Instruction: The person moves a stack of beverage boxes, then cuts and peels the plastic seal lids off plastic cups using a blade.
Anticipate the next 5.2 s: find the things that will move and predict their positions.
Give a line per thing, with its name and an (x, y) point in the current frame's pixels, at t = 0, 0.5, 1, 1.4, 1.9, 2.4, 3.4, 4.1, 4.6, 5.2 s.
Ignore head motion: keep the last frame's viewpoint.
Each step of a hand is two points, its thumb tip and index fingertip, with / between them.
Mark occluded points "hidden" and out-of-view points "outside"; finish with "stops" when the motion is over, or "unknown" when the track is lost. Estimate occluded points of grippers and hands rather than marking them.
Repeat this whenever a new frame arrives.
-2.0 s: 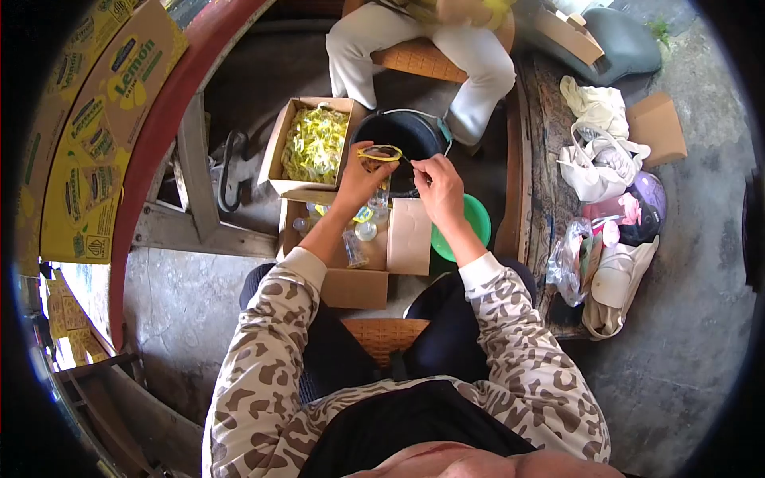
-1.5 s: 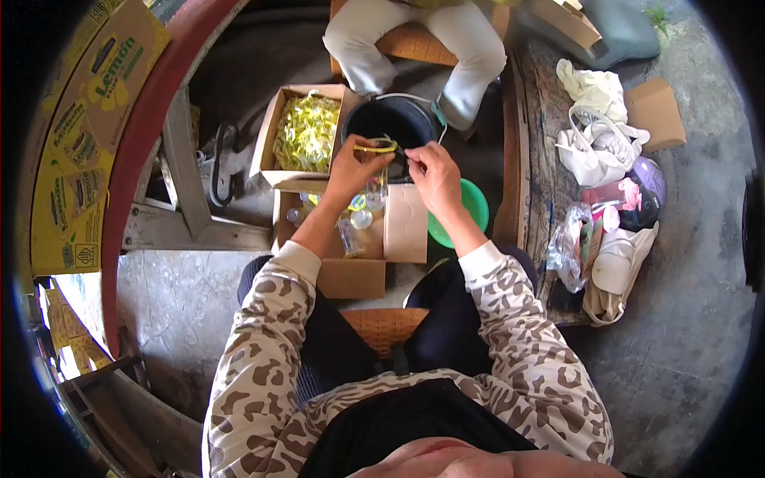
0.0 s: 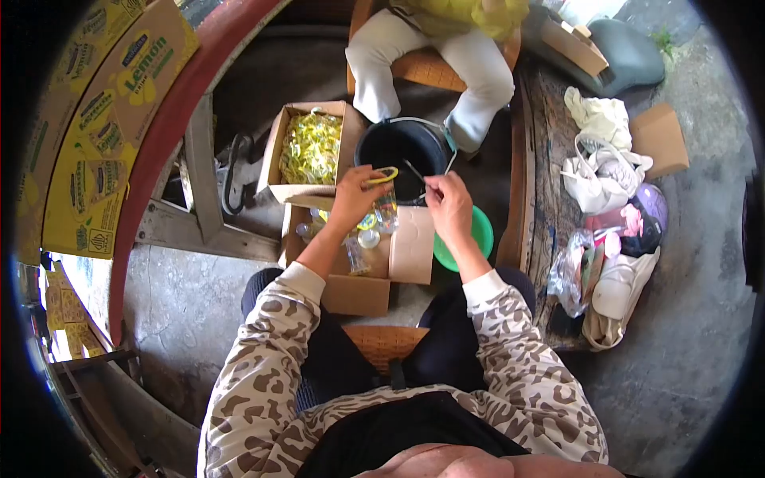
clear plastic cup with yellow rim: (382, 191) (389, 188) (396, 192) (393, 188) (397, 185) (392, 177) (399, 196) (399, 197) (400, 203) (393, 206)
thin metal cutter blade: (415, 172) (401, 180) (399, 176) (396, 170) (406, 162) (405, 168) (405, 171) (436, 183) (421, 191) (409, 190)
left hand: (385, 188)/(380, 178) (390, 180)/(386, 175) (389, 183)/(390, 178) (388, 181)/(390, 175) (395, 186)/(401, 175) (390, 176)/(391, 166) (397, 196)/(399, 186) (399, 196)/(397, 190) (403, 202)/(404, 187) (393, 202)/(393, 191)
right hand: (429, 190)/(430, 184) (413, 197)/(411, 186) (411, 197)/(409, 184) (407, 192)/(406, 179) (417, 182)/(415, 174) (415, 184)/(414, 176) (416, 194)/(414, 183) (444, 200)/(447, 194) (434, 207)/(435, 200) (421, 210)/(420, 202)

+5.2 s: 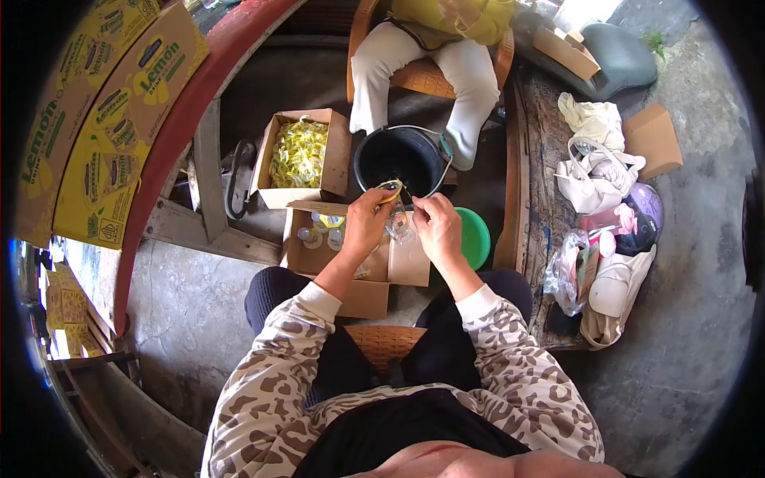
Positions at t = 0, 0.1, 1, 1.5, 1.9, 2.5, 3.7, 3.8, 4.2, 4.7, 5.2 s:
clear plastic cup with yellow rim: (392, 207) (393, 209) (393, 215) (392, 211) (391, 208) (368, 226) (370, 244) (370, 244) (370, 244) (365, 243) (359, 239)
thin metal cutter blade: (406, 191) (406, 192) (400, 192) (401, 187) (404, 184) (391, 221) (390, 237) (390, 236) (389, 233) (390, 224) (388, 226)
left hand: (392, 202)/(392, 192) (392, 203)/(391, 193) (391, 207)/(390, 198) (392, 205)/(391, 196) (391, 204)/(391, 195) (377, 231)/(353, 198) (380, 254)/(362, 225) (379, 254)/(362, 226) (379, 253)/(363, 225) (373, 252)/(355, 217) (371, 240)/(349, 211)
right hand: (419, 210)/(417, 202) (417, 211)/(416, 202) (412, 212)/(412, 204) (411, 206)/(412, 200) (414, 202)/(414, 196) (401, 226)/(401, 220) (400, 247)/(399, 241) (400, 247)/(399, 241) (398, 249)/(398, 242) (401, 240)/(401, 234) (399, 243)/(401, 237)

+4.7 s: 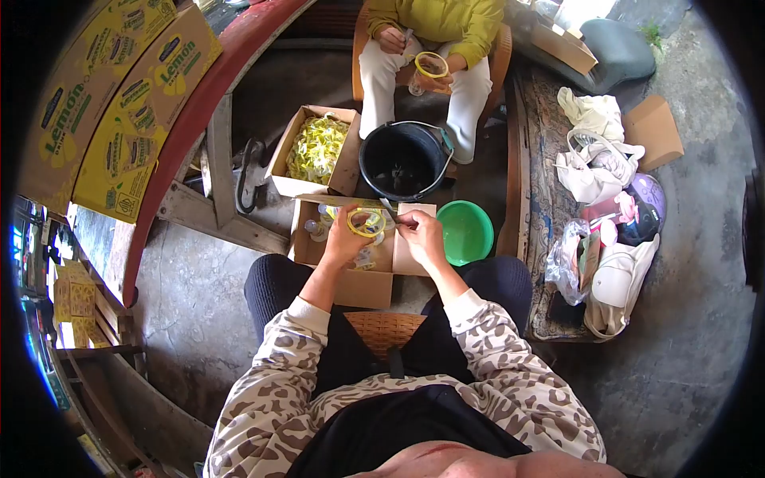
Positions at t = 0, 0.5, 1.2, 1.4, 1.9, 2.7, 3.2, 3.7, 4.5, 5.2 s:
clear plastic cup with yellow rim: (366, 228) (360, 223) (364, 226) (364, 227) (363, 225) (367, 222) (375, 168) (385, 162) (394, 164) (391, 159)
thin metal cutter blade: (390, 209) (387, 209) (384, 214) (380, 214) (390, 212) (385, 209) (396, 152) (399, 140) (406, 140) (421, 136)
left hand: (374, 237)/(357, 204) (371, 224)/(351, 197) (374, 224)/(357, 208) (374, 225)/(356, 210) (376, 226)/(365, 207) (383, 219)/(369, 204) (393, 167)/(373, 147) (398, 158)/(384, 146) (408, 162)/(395, 146) (399, 157)/(394, 145)
right hand: (400, 225)/(400, 219) (397, 225)/(399, 219) (395, 232)/(394, 224) (393, 231)/(391, 223) (399, 227)/(400, 220) (396, 222)/(397, 214) (407, 169)/(406, 163) (408, 153)/(408, 149) (414, 154)/(414, 148) (426, 149)/(427, 145)

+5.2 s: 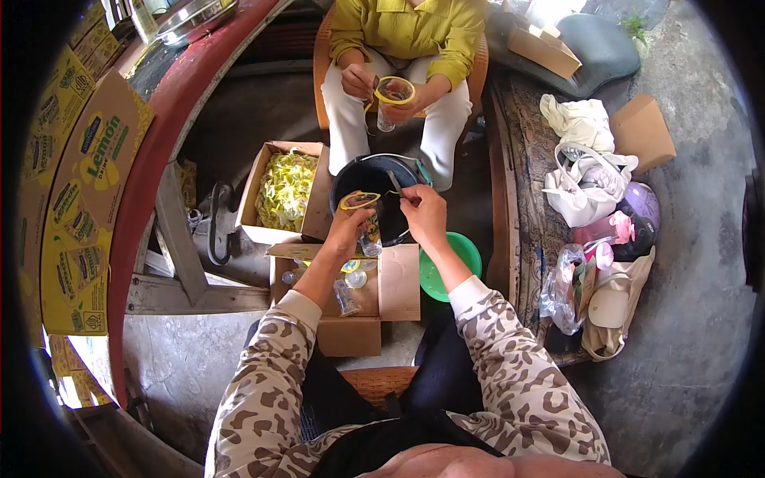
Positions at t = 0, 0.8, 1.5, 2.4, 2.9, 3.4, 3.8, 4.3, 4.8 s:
thin metal cutter blade: (396, 184) (373, 195) (374, 196) (380, 195) (379, 197) (376, 199) (374, 200) (371, 202) (373, 206)
left hand: (372, 211)/(365, 194) (372, 211)/(364, 197) (374, 208)/(366, 199) (383, 217)/(370, 201) (373, 207)/(359, 192) (373, 212)/(367, 202) (372, 212)/(354, 199) (366, 213)/(347, 200) (367, 211)/(357, 198)
right hand: (402, 199)/(403, 194) (389, 211)/(388, 205) (391, 211)/(389, 205) (391, 212)/(390, 205) (395, 214)/(394, 208) (390, 214)/(387, 208) stops

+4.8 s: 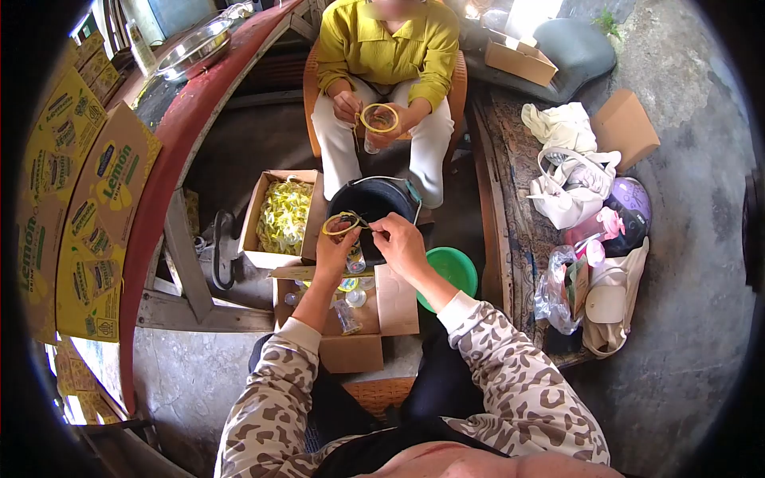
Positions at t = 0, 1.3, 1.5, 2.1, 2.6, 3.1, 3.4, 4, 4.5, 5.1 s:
clear plastic cup with yellow rim: (344, 233) (346, 229) (349, 232) (347, 227) (353, 229) (352, 231) (364, 232) (353, 228) stops
thin metal cutter blade: (362, 223) (362, 219) (362, 213) (366, 217) (371, 209) (366, 214) (372, 209) stops
left hand: (358, 229)/(348, 218) (360, 225)/(343, 216) (364, 226)/(347, 219) (362, 223)/(345, 212) (368, 226)/(354, 215) (364, 224)/(354, 215) (376, 231)/(368, 218) (363, 223)/(356, 212) stops

